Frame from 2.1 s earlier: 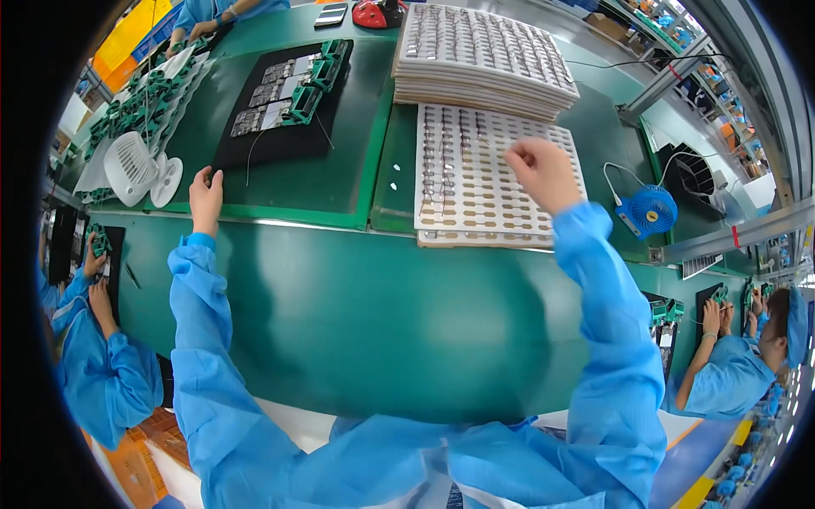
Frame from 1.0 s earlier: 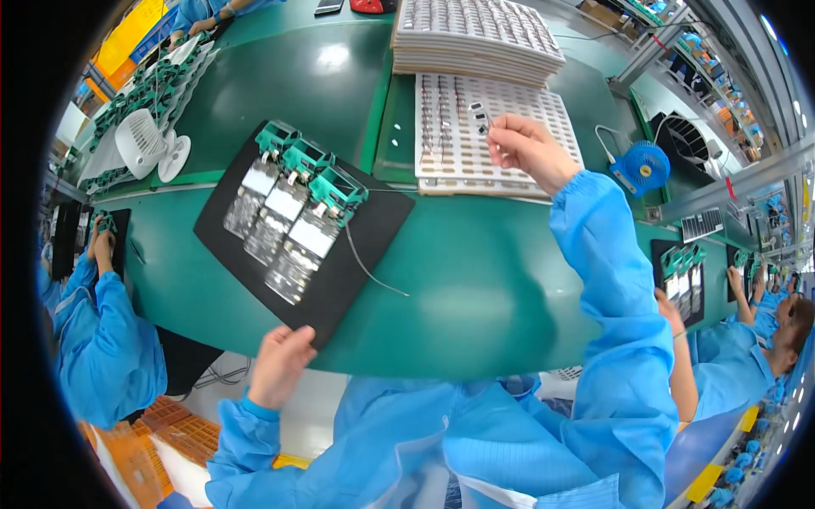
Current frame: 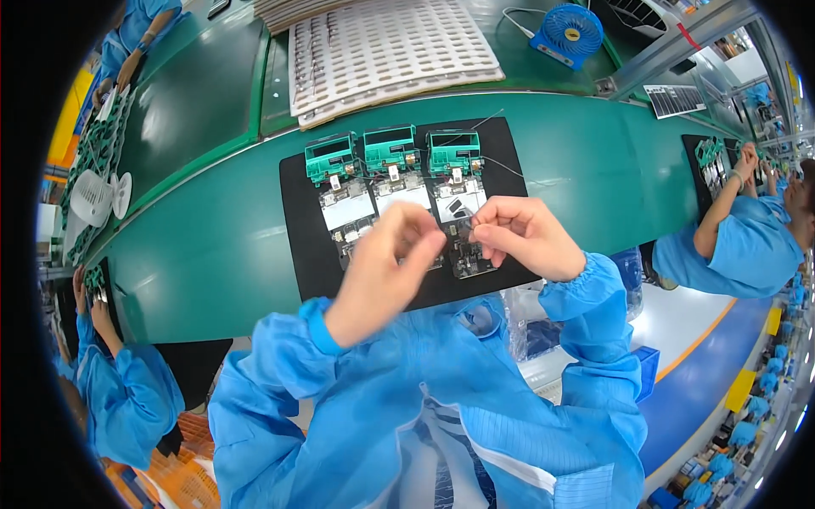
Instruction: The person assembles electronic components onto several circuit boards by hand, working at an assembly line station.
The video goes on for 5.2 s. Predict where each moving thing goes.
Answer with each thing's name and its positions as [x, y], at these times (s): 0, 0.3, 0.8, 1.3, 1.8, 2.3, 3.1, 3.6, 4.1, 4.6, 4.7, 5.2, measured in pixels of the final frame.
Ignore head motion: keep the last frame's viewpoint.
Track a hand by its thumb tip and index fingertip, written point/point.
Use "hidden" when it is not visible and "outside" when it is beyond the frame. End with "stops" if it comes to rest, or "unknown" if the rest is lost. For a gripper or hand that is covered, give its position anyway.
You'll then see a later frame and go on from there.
bunch of small wired speakers: [461, 211] [438, 193] [447, 169] [442, 182] [393, 194] [379, 171] [353, 216] [318, 178] [330, 172] [323, 170] [321, 170] [320, 177]
left hand: [446, 245]/[440, 233] [423, 185]/[424, 175] [440, 157]/[440, 148] [406, 178]/[444, 148] [379, 190]/[383, 181] [372, 156]/[370, 150] [340, 215]/[341, 202] [307, 181]/[308, 167] [316, 187]/[325, 168] [303, 189]/[316, 163] [299, 191]/[313, 164] [297, 192]/[306, 175]
right hand: [473, 234]/[471, 237] [444, 219]/[442, 225] [449, 185]/[448, 197] [456, 192]/[451, 203] [401, 206]/[400, 214] [388, 181]/[397, 184] [364, 206]/[361, 213] [333, 196]/[335, 194] [347, 199]/[349, 193] [435, 170]/[441, 178] [437, 168]/[441, 177] [399, 170]/[403, 168]

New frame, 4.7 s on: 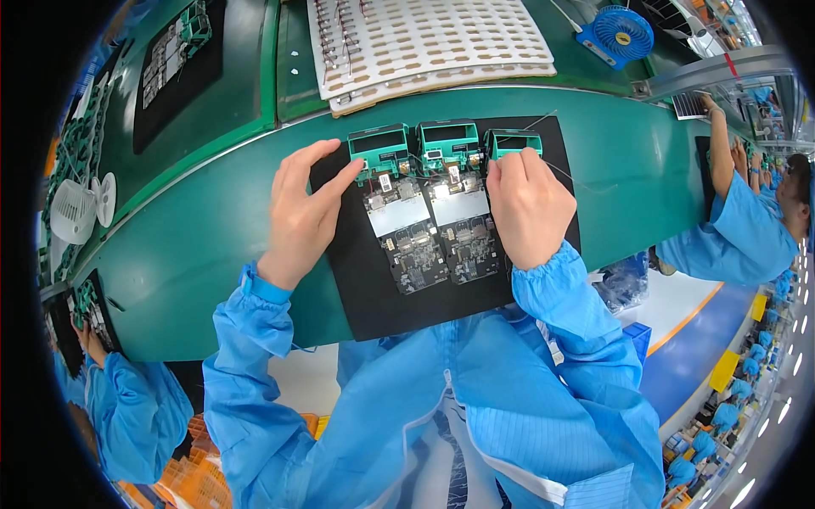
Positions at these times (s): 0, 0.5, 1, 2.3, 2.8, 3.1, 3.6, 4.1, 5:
black mat with three circuit boards: [447, 227] [447, 227] [447, 227] [447, 227] [472, 202] [603, 199] [666, 230] [665, 210] [665, 210]
black mat with three circuit boards: hidden hidden hidden [96, 391] [96, 391] [96, 391] [96, 391] [217, 283] [290, 295]
left hand: [334, 189]/[359, 159] [333, 192]/[348, 173] [341, 186]/[350, 174] [416, 170]/[424, 132] [314, 236]/[316, 218] [548, 209]/[530, 185] [547, 308]/[556, 280] [154, 322]/[149, 321] [212, 363]/[204, 351]
right hand: [498, 168]/[507, 181] [463, 171]/[472, 171] [431, 178]/[434, 170] [596, 278]/[590, 282] [577, 256]/[562, 275] [651, 259]/[645, 255] [643, 280]/[637, 292] [479, 179]/[478, 174] [392, 27]/[393, 25]

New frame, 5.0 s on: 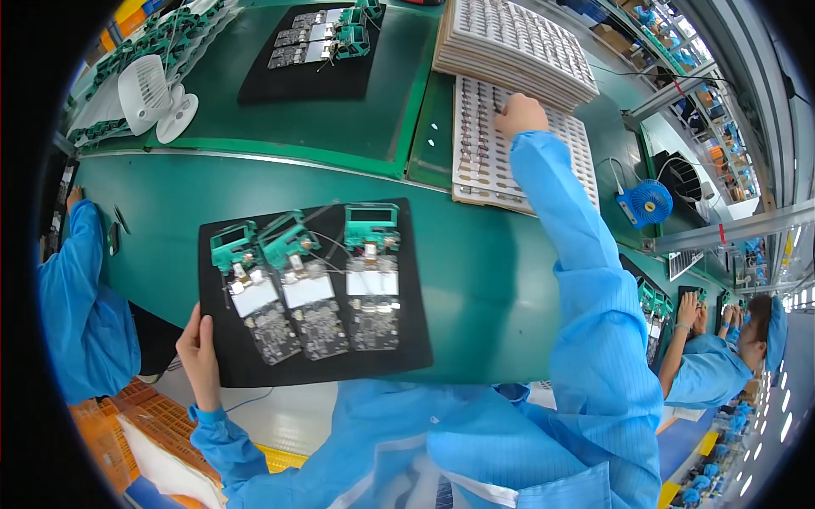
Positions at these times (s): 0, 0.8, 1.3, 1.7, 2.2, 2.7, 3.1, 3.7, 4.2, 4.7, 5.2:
black mat with three circuit boards: [315, 293] [484, 276] stops
bunch of small wired speakers: [498, 112] [553, 299] [562, 260] [563, 247] [555, 254] [553, 256] [563, 287] [527, 280] [507, 287] [509, 252] [513, 257]
left hand: [204, 317]/[198, 301] [515, 286]/[530, 256] [562, 248]/[568, 239] [562, 228]/[569, 223] [550, 240]/[574, 230] [543, 236]/[572, 226] [511, 255]/[543, 229] [507, 257]/[531, 228] [498, 287]/[504, 277] [504, 241]/[510, 232] [493, 251]/[515, 242]
right hand: [503, 115]/[502, 113] [566, 302]/[558, 297] [565, 274]/[559, 272] [567, 254]/[566, 254] [564, 257]/[557, 256] [564, 262]/[556, 260] [572, 288]/[564, 288] [535, 286]/[526, 283] [515, 295]/[519, 289] [513, 269]/[514, 264] [515, 272]/[519, 268]

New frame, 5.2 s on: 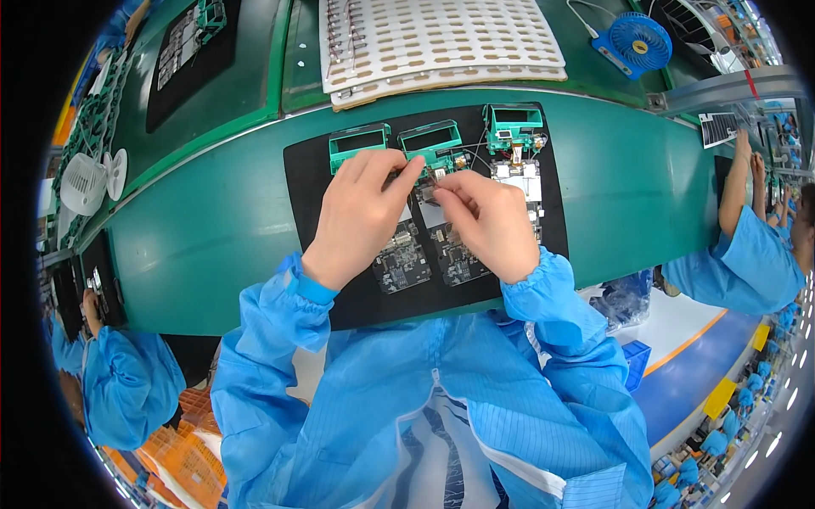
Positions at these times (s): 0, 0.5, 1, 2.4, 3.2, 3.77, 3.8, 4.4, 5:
black mat with three circuit boards: [429, 214] [429, 214] [429, 214] [429, 214] [429, 214] [429, 214] [429, 214] [533, 205] [661, 220]
bunch of small wired speakers: [429, 182] [402, 229] [341, 178] [348, 169] [337, 168] [351, 173] [351, 173] hidden hidden
left hand: [400, 184]/[420, 164] [389, 236]/[386, 219] [332, 174]/[330, 168] [318, 189]/[339, 165] [322, 170]/[325, 162] [352, 234]/[362, 213] [321, 227]/[327, 203] [420, 201]/[417, 169] [457, 181]/[463, 150]
right hand: [441, 199]/[447, 192] [406, 213]/[413, 207] [355, 194]/[360, 190] [463, 166]/[471, 170] [458, 147]/[466, 151] [553, 274]/[554, 275] [595, 281]/[596, 287] [605, 281]/[605, 283] [649, 285]/[647, 288]

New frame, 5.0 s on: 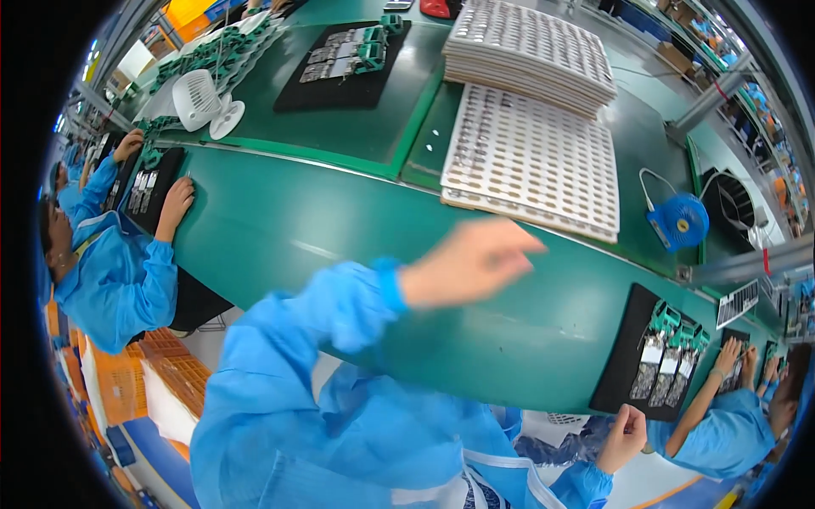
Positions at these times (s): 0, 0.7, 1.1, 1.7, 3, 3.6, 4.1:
black mat with three circuit boards: [653, 356] [693, 337] stops
black mat with three circuit boards: [344, 64] [353, 65] [357, 73] [334, 237] [463, 295] stops
bunch of small wired speakers: hidden hidden [509, 116] [522, 100] [505, 311] [510, 272] [508, 280]
left hand: [519, 266]/[532, 246] [283, 93]/[284, 97] [299, 104]/[300, 109] [317, 344]/[323, 339] [493, 312]/[501, 300] [499, 259]/[506, 252] [484, 270]/[509, 253]
right hand: [626, 407]/[623, 409] [509, 100]/[518, 98] [504, 112]/[521, 120] [517, 106]/[517, 112] [521, 329]/[514, 335] [516, 286]/[513, 292] [525, 284]/[520, 290]

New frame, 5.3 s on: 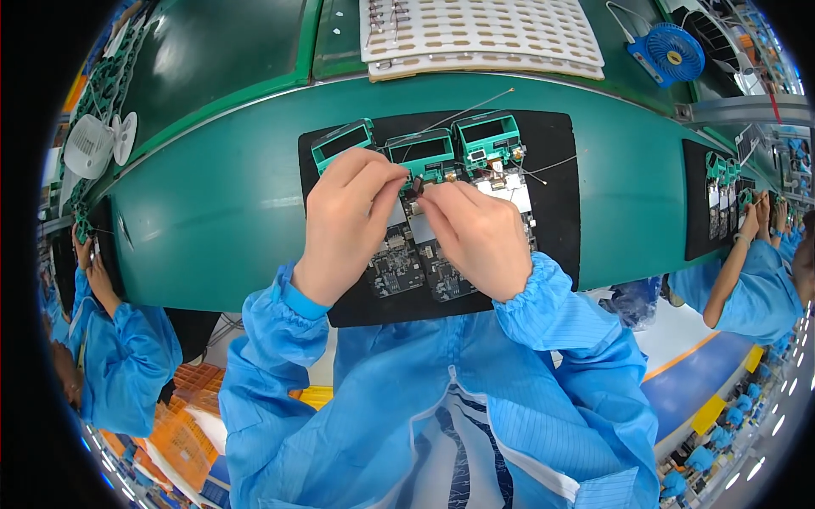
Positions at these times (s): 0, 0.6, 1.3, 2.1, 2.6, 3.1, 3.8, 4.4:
bunch of small wired speakers: [415, 186] [423, 189] [435, 177] [332, 189] [338, 189] [345, 183] [343, 177] [339, 179]
left hand: [399, 183]/[398, 173] [388, 201]/[408, 172] [382, 205]/[401, 171] [326, 194]/[328, 183] [327, 190]/[327, 182] [336, 190]/[336, 179] [315, 205]/[334, 173] [312, 198]/[325, 180]
right hand: [430, 208]/[434, 202] [430, 210]/[434, 203] [441, 201]/[440, 194] [363, 215]/[345, 201] [366, 214]/[351, 193] [375, 208]/[352, 186] [472, 167]/[482, 178] [429, 191]/[426, 192]

